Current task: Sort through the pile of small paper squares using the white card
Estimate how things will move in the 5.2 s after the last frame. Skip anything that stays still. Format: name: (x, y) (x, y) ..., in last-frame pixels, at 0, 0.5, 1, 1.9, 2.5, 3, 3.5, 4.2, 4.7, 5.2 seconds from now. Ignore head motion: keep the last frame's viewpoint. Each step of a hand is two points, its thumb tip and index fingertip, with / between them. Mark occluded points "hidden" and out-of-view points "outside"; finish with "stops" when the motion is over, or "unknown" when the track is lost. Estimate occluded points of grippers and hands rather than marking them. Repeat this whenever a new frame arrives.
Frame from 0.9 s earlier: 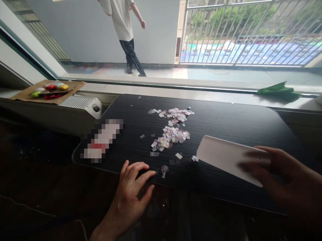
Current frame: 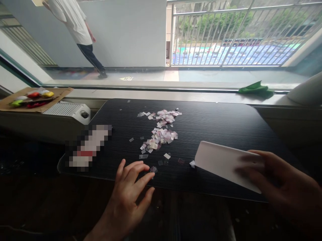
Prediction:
white plastic card: (228, 165) (216, 146) (215, 171) (195, 150) (222, 167) (220, 159) (225, 174) (225, 160) (181, 163) (183, 161)
small paper square: (192, 164) (192, 165) (195, 187) hidden hidden hidden hidden hidden hidden hidden
small paper square: (167, 156) (167, 156) (167, 156) (168, 156) (194, 177) (202, 183) (203, 191) hidden hidden hidden
left hand: (146, 185)/(155, 177) (144, 176)/(150, 168) (140, 181)/(142, 167) (140, 181)/(142, 167) (140, 181)/(142, 168) (140, 182)/(142, 168) (140, 181)/(142, 168) (140, 182)/(142, 168) (142, 183)/(144, 171) (137, 183)/(142, 173)
right hand: (244, 168)/(242, 159) (228, 147)/(227, 146) (222, 164)/(222, 165) (207, 151)/(205, 146) (232, 164)/(229, 160) (232, 156)/(231, 156) (234, 170)/(237, 173) (236, 164)/(239, 159) (192, 165)/(192, 158) (190, 162)/(191, 159)

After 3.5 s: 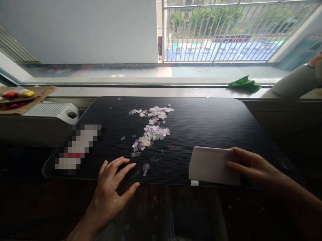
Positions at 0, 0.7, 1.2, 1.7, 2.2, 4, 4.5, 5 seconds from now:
white plastic card: (215, 165) (215, 152) (173, 158) (174, 156) (168, 172) hidden (166, 158) (175, 164)
right hand: (223, 161)/(225, 163) (224, 155)/(227, 150) (183, 159)/(183, 152) (181, 156)/(183, 154) (175, 168)/(177, 166) unknown

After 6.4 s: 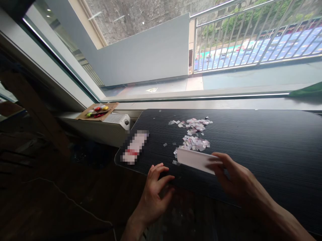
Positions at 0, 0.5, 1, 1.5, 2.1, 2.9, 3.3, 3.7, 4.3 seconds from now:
white plastic card: (199, 161) (199, 166) (201, 163) (197, 171) (202, 176) (191, 174) (210, 186) (212, 154) (225, 160)
left hand: (169, 187)/(173, 178) (159, 181)/(164, 174) (157, 180)/(164, 173) (157, 181)/(164, 173) (158, 180)/(164, 173) (157, 181)/(163, 172) (157, 181)/(163, 172) (165, 183)/(172, 176) (166, 181)/(173, 176)
right hand: (215, 166)/(210, 159) (214, 167)/(209, 160) (212, 164)/(210, 159) (210, 169)/(210, 170) (215, 173)/(211, 170) (202, 169)/(199, 167) (227, 189)/(217, 187) (232, 162)/(224, 155) (240, 165)/(234, 157)

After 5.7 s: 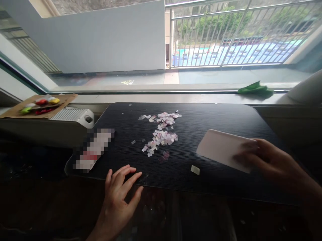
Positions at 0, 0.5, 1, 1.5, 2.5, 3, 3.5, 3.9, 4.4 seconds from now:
white plastic card: (207, 164) (217, 166) (233, 175) (184, 161) (183, 169) (179, 158) (174, 169) (177, 171) (174, 146)
small paper square: (195, 170) (197, 185) hidden hidden hidden hidden hidden hidden hidden

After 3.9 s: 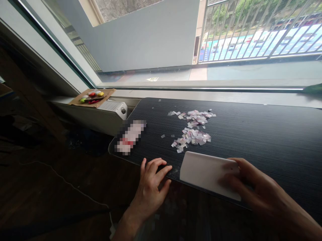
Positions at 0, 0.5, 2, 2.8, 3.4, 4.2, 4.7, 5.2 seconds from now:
white plastic card: (210, 174) (210, 147) (218, 159) (202, 154) (218, 166) (224, 171) (209, 169) (235, 176)
left hand: (164, 178)/(172, 169) (163, 175)/(169, 169) (161, 163)/(166, 160) (194, 160)/(199, 168) (162, 162)/(167, 159) stops
right hand: (227, 171)/(223, 165) (224, 155)/(221, 140) (228, 159)/(220, 163) (216, 157)/(210, 155) (224, 169)/(220, 163) (230, 175)/(225, 166) (223, 175)/(213, 168) (248, 181)/(236, 176)

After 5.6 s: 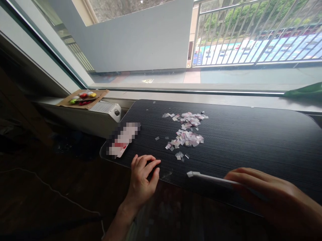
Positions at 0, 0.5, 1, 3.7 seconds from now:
white plastic card: (221, 181) (245, 183) (253, 189) hidden
small paper square: (190, 174) (218, 183) hidden hidden
right hand: (231, 185)/(221, 187) (269, 187)/(252, 184) (290, 206)/(264, 196) unknown

